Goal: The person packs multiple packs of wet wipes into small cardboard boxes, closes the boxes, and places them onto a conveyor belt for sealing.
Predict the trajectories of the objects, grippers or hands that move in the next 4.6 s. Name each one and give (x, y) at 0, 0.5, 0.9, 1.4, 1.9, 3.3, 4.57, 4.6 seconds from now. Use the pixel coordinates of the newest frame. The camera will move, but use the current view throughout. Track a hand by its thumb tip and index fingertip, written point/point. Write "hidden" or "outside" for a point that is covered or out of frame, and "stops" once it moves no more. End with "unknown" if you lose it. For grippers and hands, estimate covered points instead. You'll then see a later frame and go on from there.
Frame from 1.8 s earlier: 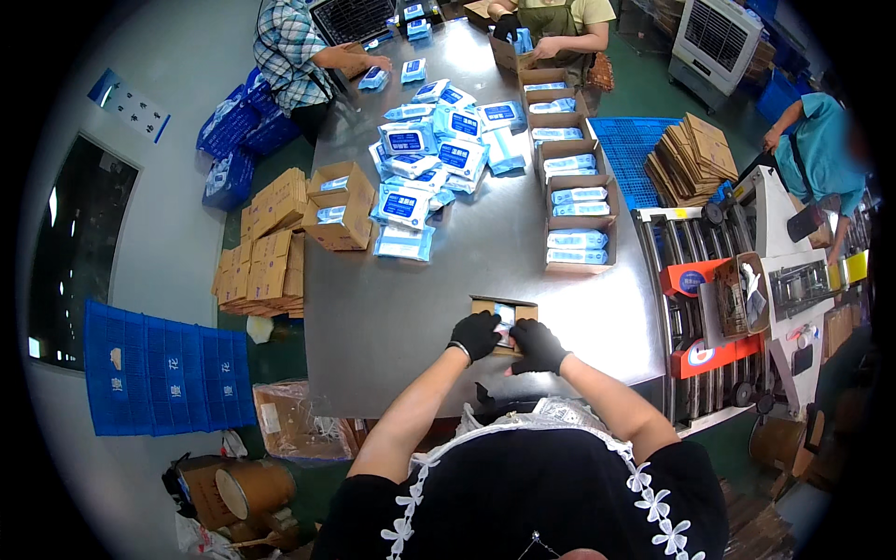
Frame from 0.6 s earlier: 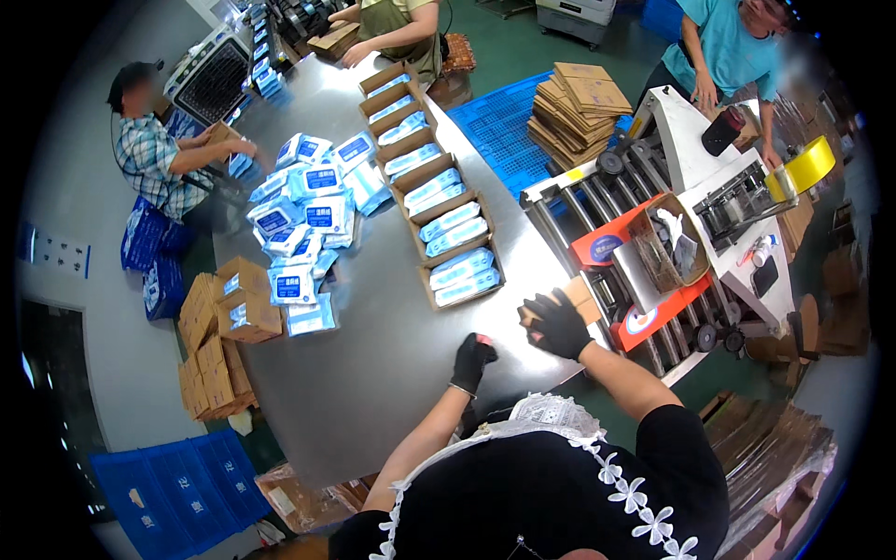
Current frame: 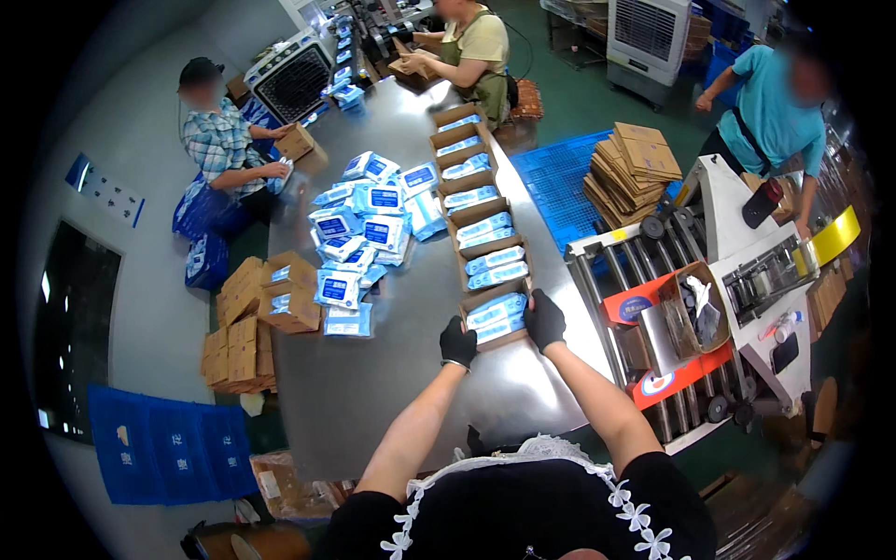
small cardboard box of wipes: (497, 316) (452, 405) (452, 402) (540, 375) (632, 352) hidden hidden hidden
small cardboard box of wipes: (493, 267) (493, 267) (493, 267) (493, 267) (493, 267) (571, 363) hidden hidden
small cardboard box of wipes: (483, 230) (483, 230) (483, 230) (483, 230) (483, 230) (483, 230) (471, 344) (468, 345)
left hand: (467, 332)/(459, 332) (458, 427)/(446, 419) (447, 421)/(432, 406) (518, 394)/(518, 373) (481, 298)/(473, 294) (510, 423)/(514, 413) (447, 366)/(439, 367) (446, 363)/(439, 364)
right hand: (523, 312)/(530, 308) (461, 436)/(468, 423) (464, 412)/(469, 401) (502, 388)/(511, 362) (596, 357)/(602, 330) (531, 380)/(528, 366) (505, 346)/(513, 353) (502, 344)/(510, 352)

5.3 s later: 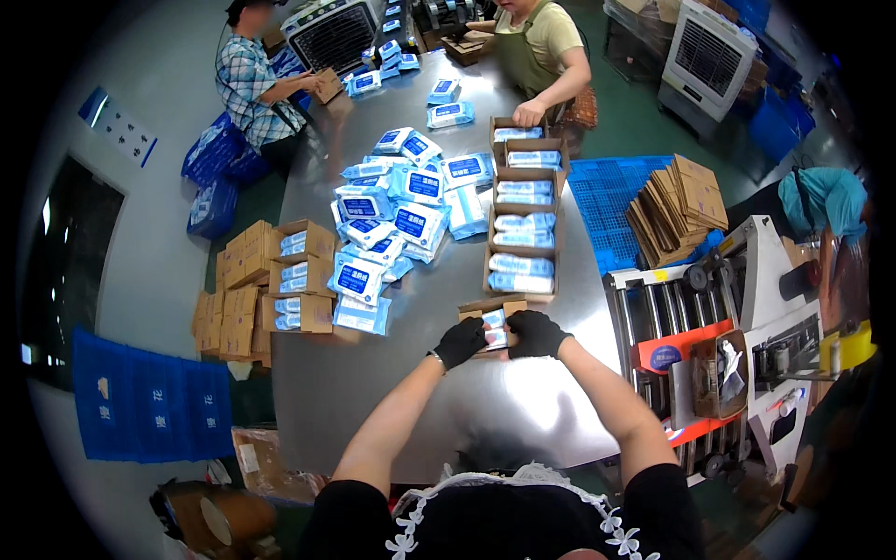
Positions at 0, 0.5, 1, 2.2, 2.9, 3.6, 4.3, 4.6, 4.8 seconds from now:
small cardboard box of wipes: (493, 328) (504, 340) (591, 399) hidden hidden hidden hidden hidden hidden
small cardboard box of wipes: (521, 272) (521, 272) (521, 272) (465, 426) (647, 411) hidden hidden hidden hidden
small cardboard box of wipes: (524, 230) (524, 230) (524, 230) (524, 230) (528, 250) (465, 424) (461, 429) (567, 432) (605, 417)
left hand: (490, 340)/(483, 333) (486, 348)/(486, 318) (546, 424)/(557, 398) (458, 428)/(447, 405) (502, 287)/(488, 251) (427, 437)/(420, 433) (463, 425)/(453, 407) (474, 403)/(475, 389) (360, 339)/(339, 332)
right hand: (504, 344)/(511, 332) (461, 333)/(466, 324) (531, 406)/(548, 380) (478, 431)/(471, 421) (593, 430)/(605, 398) (498, 452)/(506, 420) (452, 420)/(456, 406) (534, 434)/(540, 412) (577, 424)/(581, 403)

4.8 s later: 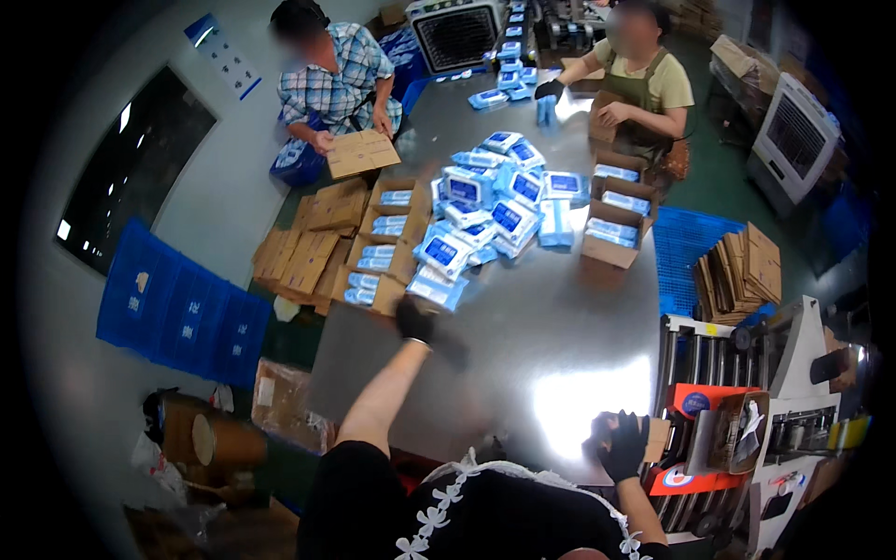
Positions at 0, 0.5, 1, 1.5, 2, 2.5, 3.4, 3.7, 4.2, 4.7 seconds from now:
small cardboard box of wipes: (368, 291) (367, 289) (373, 295) (379, 301) (416, 401) (526, 453) (591, 443) (591, 454) (635, 445) (674, 441)
small cardboard box of wipes: (379, 258) (379, 258) (387, 254) (402, 262) (409, 362) (518, 404) (535, 397) stops
small cardboard box of wipes: (391, 225) (391, 225) (408, 226) (413, 236) (381, 334) (501, 363) (517, 346) stops
small cardboard box of wipes: (398, 197) (398, 197) (391, 196) (396, 203) (339, 324) (468, 330) (495, 307) stops
left hand: (430, 308)/(413, 295) (375, 310)/(358, 297) (402, 224)/(400, 201) (400, 217)/(403, 220) (363, 328)/(362, 330) (501, 346)/(499, 336) (573, 433)/(574, 420) (564, 470)/(574, 451) (602, 450)/(606, 436) (493, 402)/(481, 410)
right hand: (603, 443)/(613, 423) (622, 436)/(640, 413) (359, 290)/(358, 271) (380, 282)/(389, 286) (420, 381)/(425, 382) (525, 425)/(530, 424) (607, 450)/(609, 452) (585, 470)/(597, 458) (588, 436)/(597, 424) (585, 396)/(596, 381)

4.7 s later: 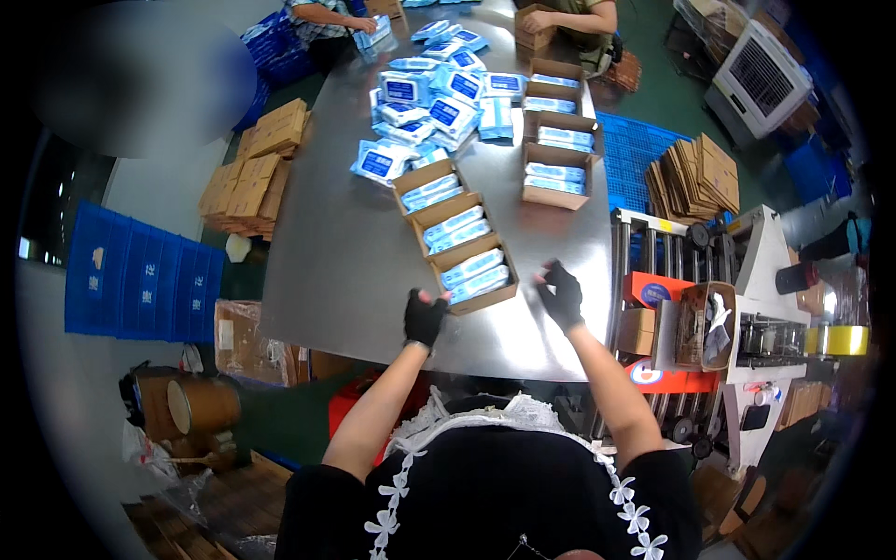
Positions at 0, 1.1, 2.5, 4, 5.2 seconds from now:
small cardboard box of wipes: (475, 276) (503, 326) hidden hidden hidden
small cardboard box of wipes: (455, 230) (455, 230) (437, 318) hidden hidden
small cardboard box of wipes: (430, 192) (430, 192) (430, 192) (489, 327) (647, 328)
left hand: (440, 294)/(428, 305) (486, 335)/(468, 310) (428, 321)/(411, 299) (479, 341)/(480, 323) (520, 216)/(512, 213)
right hand: (535, 281)/(546, 266) (478, 301)/(484, 280) (428, 324)/(427, 312) (493, 354)/(484, 335) (611, 330)/(612, 314)

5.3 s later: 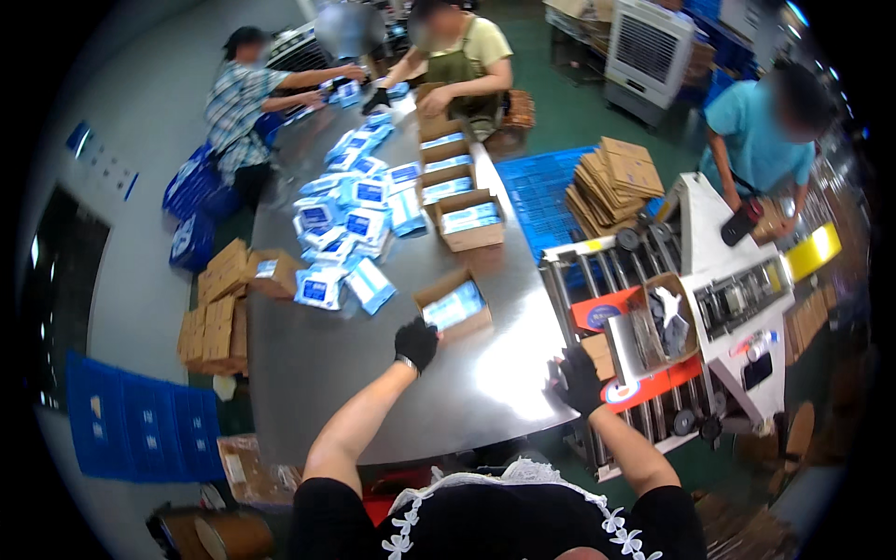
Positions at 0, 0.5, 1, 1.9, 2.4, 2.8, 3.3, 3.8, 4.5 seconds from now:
small cardboard box of wipes: (454, 307) (444, 412) (473, 400) (599, 353) hidden hidden hidden hidden hidden
small cardboard box of wipes: (468, 220) (468, 220) (468, 220) (457, 266) (418, 411) (433, 388) (445, 394) (452, 392) (553, 371)
left hand: (437, 335)/(429, 335) (433, 427)/(428, 407) (463, 416)/(462, 397) (437, 294)/(433, 295) (423, 433)/(425, 420) (432, 422)/(423, 400) (432, 424)/(421, 397) (450, 410)/(447, 392) (488, 380)/(488, 359)
right hand: (551, 382)/(556, 359) (443, 426)/(440, 418) (423, 413)/(427, 392) (528, 381)/(534, 353) (428, 434)/(426, 422) (404, 392)/(407, 387) (437, 423)/(441, 409) (451, 406)/(449, 398) (496, 392)/(502, 366)

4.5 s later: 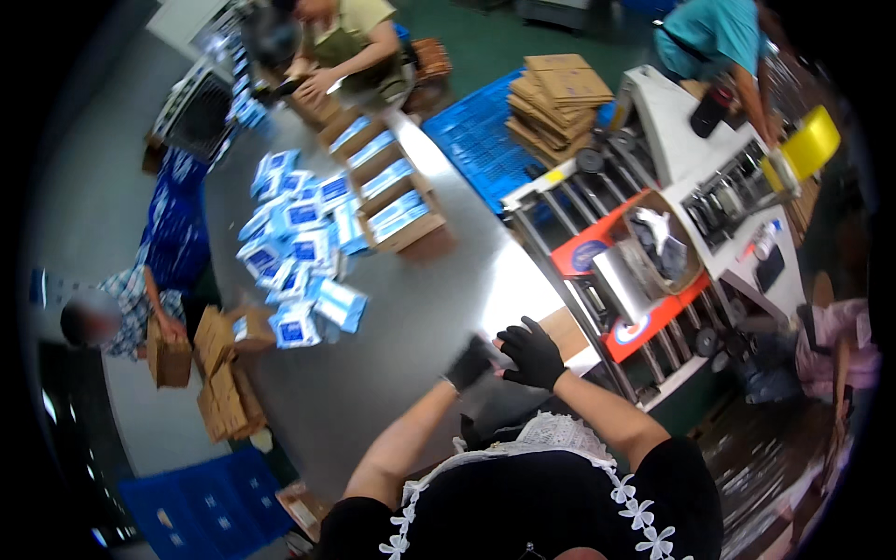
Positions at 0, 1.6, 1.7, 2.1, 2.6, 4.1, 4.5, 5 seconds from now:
small cardboard box of wipes: (399, 218) (486, 369) (496, 363) (588, 297) hidden hidden hidden hidden
small cardboard box of wipes: (385, 181) (385, 181) (385, 181) (394, 180) (418, 296) (599, 299) hidden hidden
left hand: (492, 356)/(486, 333) (480, 375)/(475, 367) (491, 369)/(486, 359) (398, 210)/(378, 195) (421, 335)/(415, 338) (467, 385)/(470, 384) (357, 388)/(344, 385) (264, 327)/(260, 334)
right hand: (502, 372)/(499, 343) (454, 391)/(440, 373) (467, 385)/(453, 367) (575, 327)/(562, 312) (512, 343)/(507, 316) (541, 343)/(532, 317) (451, 419)/(437, 413) (393, 238)/(378, 223)

